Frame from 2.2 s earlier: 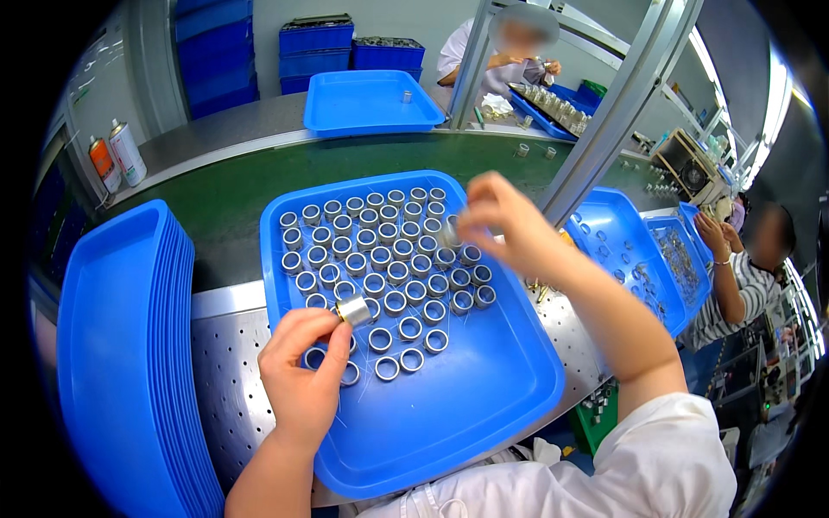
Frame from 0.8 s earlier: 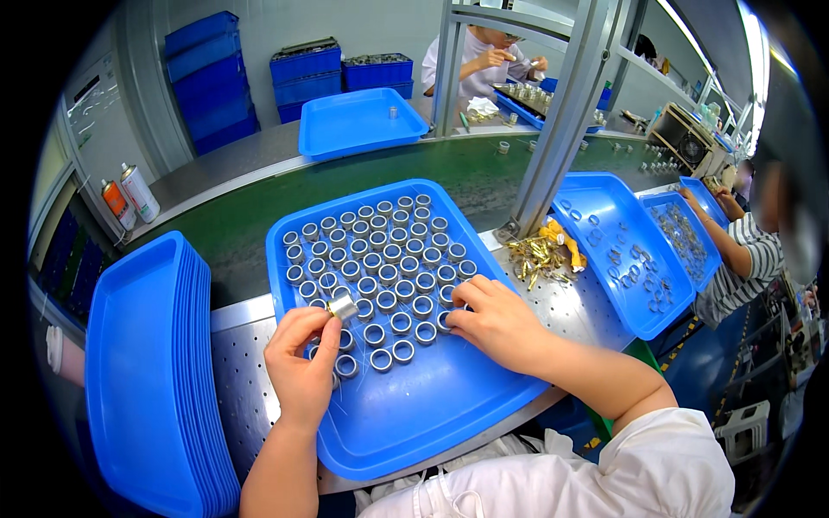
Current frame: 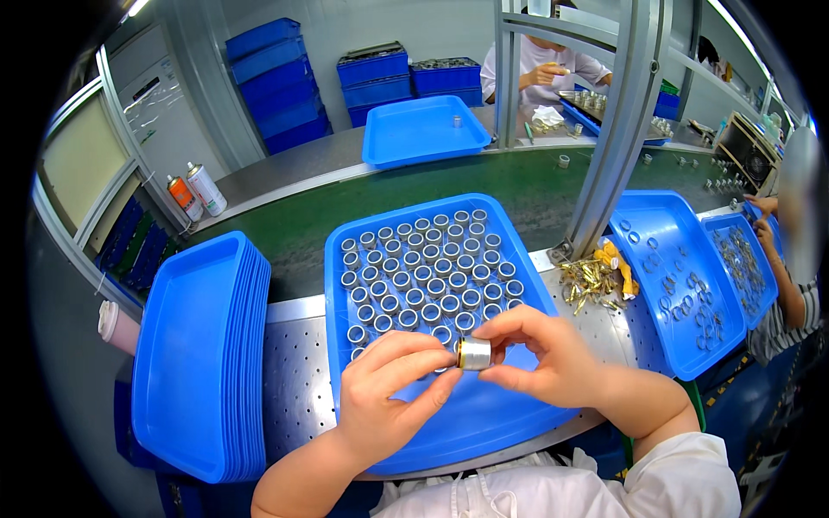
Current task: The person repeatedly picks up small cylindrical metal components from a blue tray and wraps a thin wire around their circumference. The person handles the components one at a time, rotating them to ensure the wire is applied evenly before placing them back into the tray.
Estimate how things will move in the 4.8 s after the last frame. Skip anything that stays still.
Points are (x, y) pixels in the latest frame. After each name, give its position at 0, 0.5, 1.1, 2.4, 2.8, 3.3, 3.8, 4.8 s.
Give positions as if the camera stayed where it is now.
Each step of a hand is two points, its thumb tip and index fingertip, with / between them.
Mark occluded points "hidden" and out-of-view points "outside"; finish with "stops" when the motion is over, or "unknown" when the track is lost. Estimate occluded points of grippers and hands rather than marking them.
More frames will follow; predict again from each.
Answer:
left hand: (448, 375)/(449, 361) (465, 372)/(464, 359) (453, 378)/(456, 365) (459, 373)/(458, 361) stops
right hand: (482, 380)/(476, 334) (488, 383)/(496, 344) (481, 384)/(484, 353) (491, 369)/(482, 352) (483, 379)/(485, 341) (489, 374)/(478, 357) (489, 370)/(480, 352) (490, 383)/(487, 338)

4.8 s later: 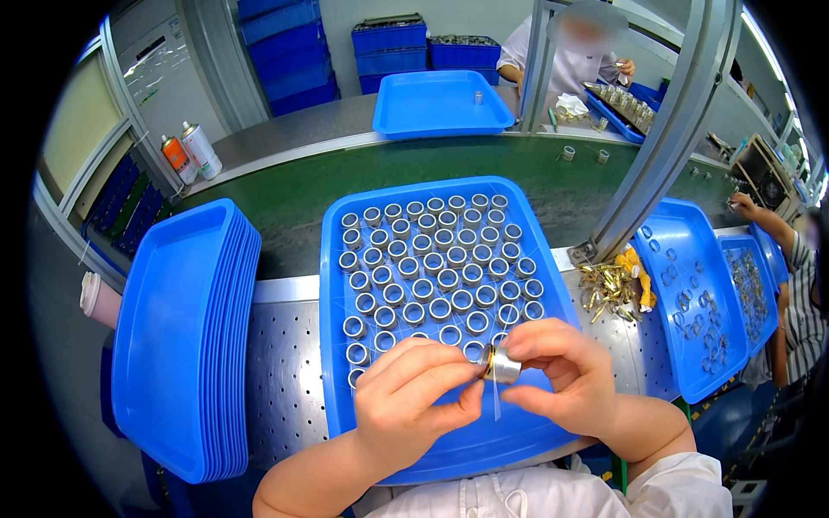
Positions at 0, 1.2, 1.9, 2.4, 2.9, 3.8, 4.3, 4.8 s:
silver metal cylinder with gold band: (503, 366) (496, 389) (608, 378) hidden hidden hidden hidden hidden
left hand: (479, 383)/(472, 361) (502, 397)/(462, 376) (412, 320)/(450, 371) (680, 312)/(679, 286) (555, 361)/(562, 347) (429, 386)/(433, 386) (431, 373)/(437, 374) (439, 395)/(441, 391)
right hand: (506, 397)/(512, 350) (506, 415)/(504, 380) (616, 396)/(600, 367) (639, 436)/(646, 429) (659, 423)/(667, 416) (550, 158)/(551, 154) (561, 151)/(562, 152) (572, 147)/(576, 149)

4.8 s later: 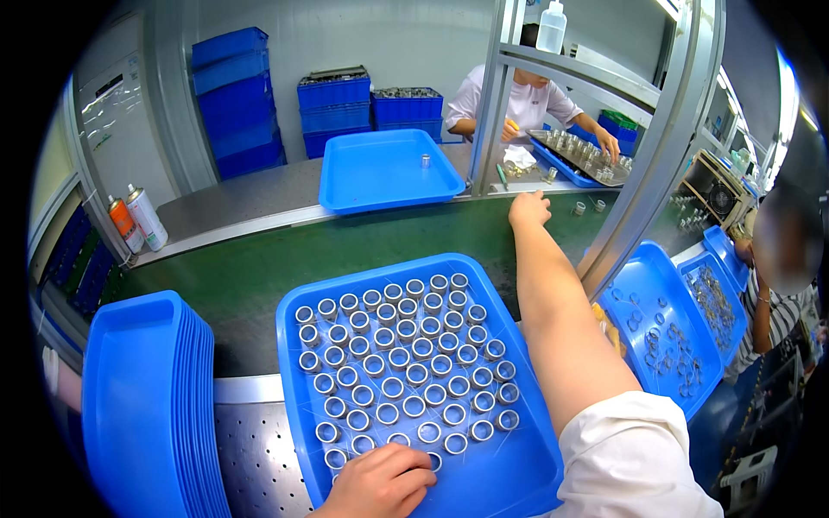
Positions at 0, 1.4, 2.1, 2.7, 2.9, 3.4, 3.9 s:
silver metal cylinder: hidden (531, 464) (521, 446) stops
silver metal cylinder: hidden (542, 437) (531, 419) stops
left hand: (427, 486)/(428, 484) (384, 433)/(374, 421) (378, 435)/(376, 429) (332, 437)/(353, 367) (256, 382)/(267, 385) (262, 383)/(255, 354) (271, 397)/(262, 367)
right hand: (520, 201)/(524, 201) (547, 463)/(539, 460) (540, 448)/(529, 442) (622, 405)/(625, 393) (656, 306)/(653, 303) (575, 216)/(571, 204) (571, 208)/(568, 205)

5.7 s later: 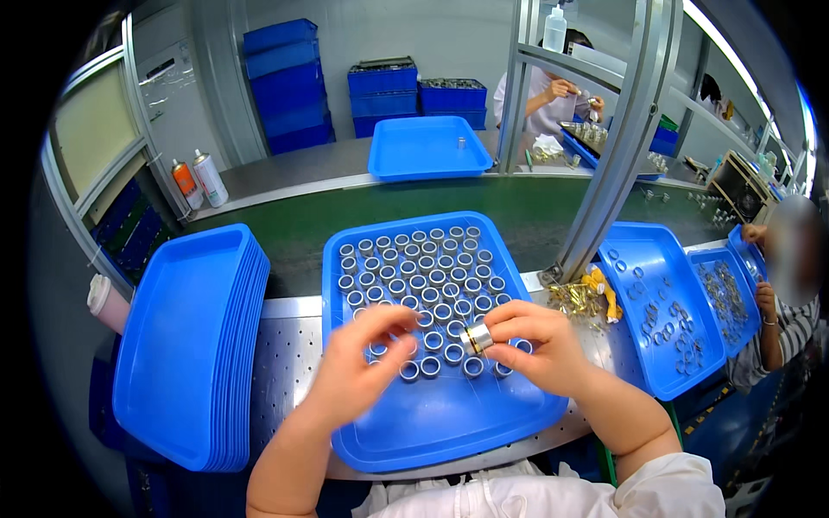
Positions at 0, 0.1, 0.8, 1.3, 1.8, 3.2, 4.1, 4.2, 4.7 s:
silver metal cylinder with gold band and wire: (477, 339) (475, 338) (476, 358) (477, 357) (474, 354) (473, 360) stops
left hand: (396, 338)/(399, 313) (424, 352)/(425, 321) (467, 390)/(462, 347) (457, 386)/(465, 350) (458, 382)/(460, 363) (469, 386)/(466, 355) (472, 389)/(464, 381) stops
right hand: (486, 357)/(483, 342) (484, 358)/(480, 342) (483, 386)/(481, 366) (486, 387)/(480, 364) (481, 380)/(484, 363) (472, 390)/(478, 352) (484, 376)/(483, 362) (484, 377)/(486, 363) (482, 381)/(490, 370)

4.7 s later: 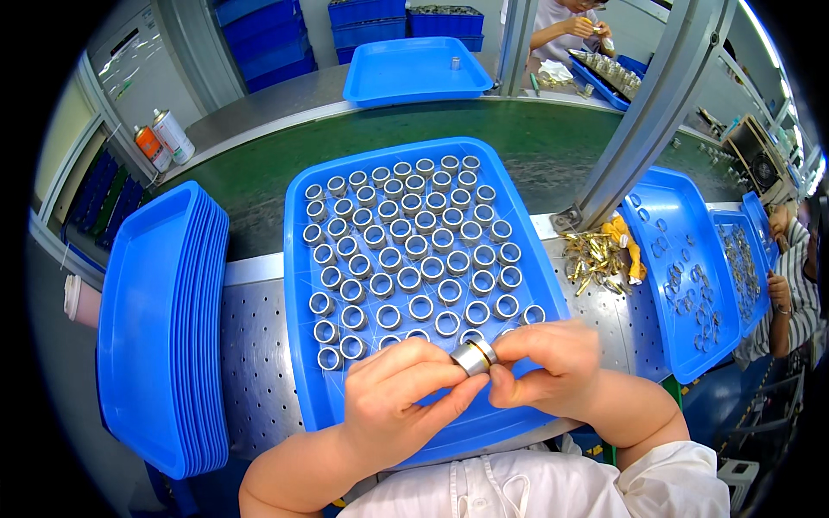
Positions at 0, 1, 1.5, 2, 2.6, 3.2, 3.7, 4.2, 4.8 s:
silver metal cylinder with gold band and wire: (474, 355) (478, 351) (477, 348) (478, 342) (474, 347) (478, 352) (470, 348) (474, 356) (467, 336)
left hand: (473, 383)/(463, 377) (470, 378)/(471, 367) (473, 377)/(462, 370) (464, 369)/(464, 355) (474, 379)/(460, 367) (475, 381)/(468, 363) (474, 377)/(466, 354) (482, 388)/(468, 369) (457, 360)/(457, 337)
right hand: (485, 367)/(496, 357) (488, 359)/(495, 349) (485, 362)/(491, 349) (484, 355)/(489, 340) (484, 358)/(488, 343) (490, 353)/(487, 336) (488, 359)/(484, 340) (489, 367)/(488, 350) (488, 350)/(488, 333)

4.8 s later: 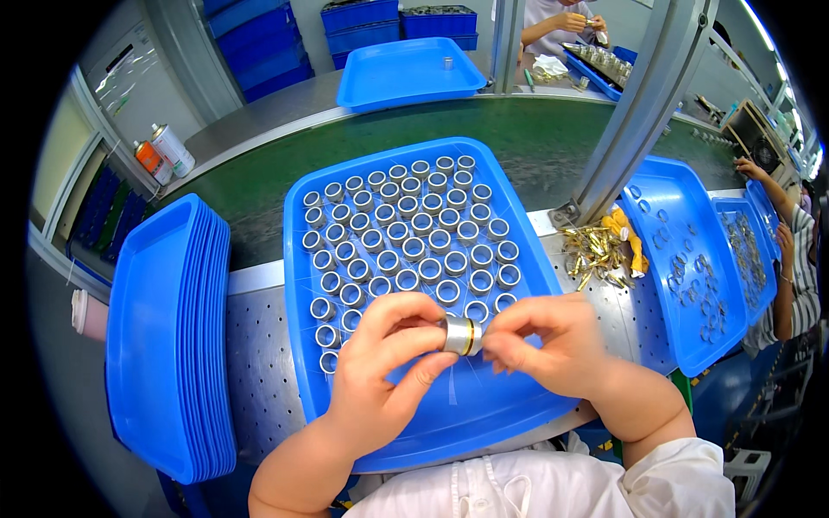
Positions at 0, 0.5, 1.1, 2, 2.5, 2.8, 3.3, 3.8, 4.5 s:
silver metal cylinder with gold band and wire: (462, 337) (462, 344) (482, 336) (473, 356) (472, 345) stops
left hand: (453, 361)/(451, 339) (445, 355)/(452, 340) (427, 343)/(430, 325) (450, 376)/(446, 364) (451, 366)/(448, 347) (447, 369)/(443, 354) (446, 363)/(441, 352) stops
right hand: (483, 350)/(483, 333) (490, 362)/(482, 336) (489, 365)/(499, 339) (475, 382)/(481, 370) (475, 373)/(478, 355) (473, 377)/(475, 360) (473, 371)/(483, 358) (468, 379)/(483, 371) (470, 375)/(479, 365)

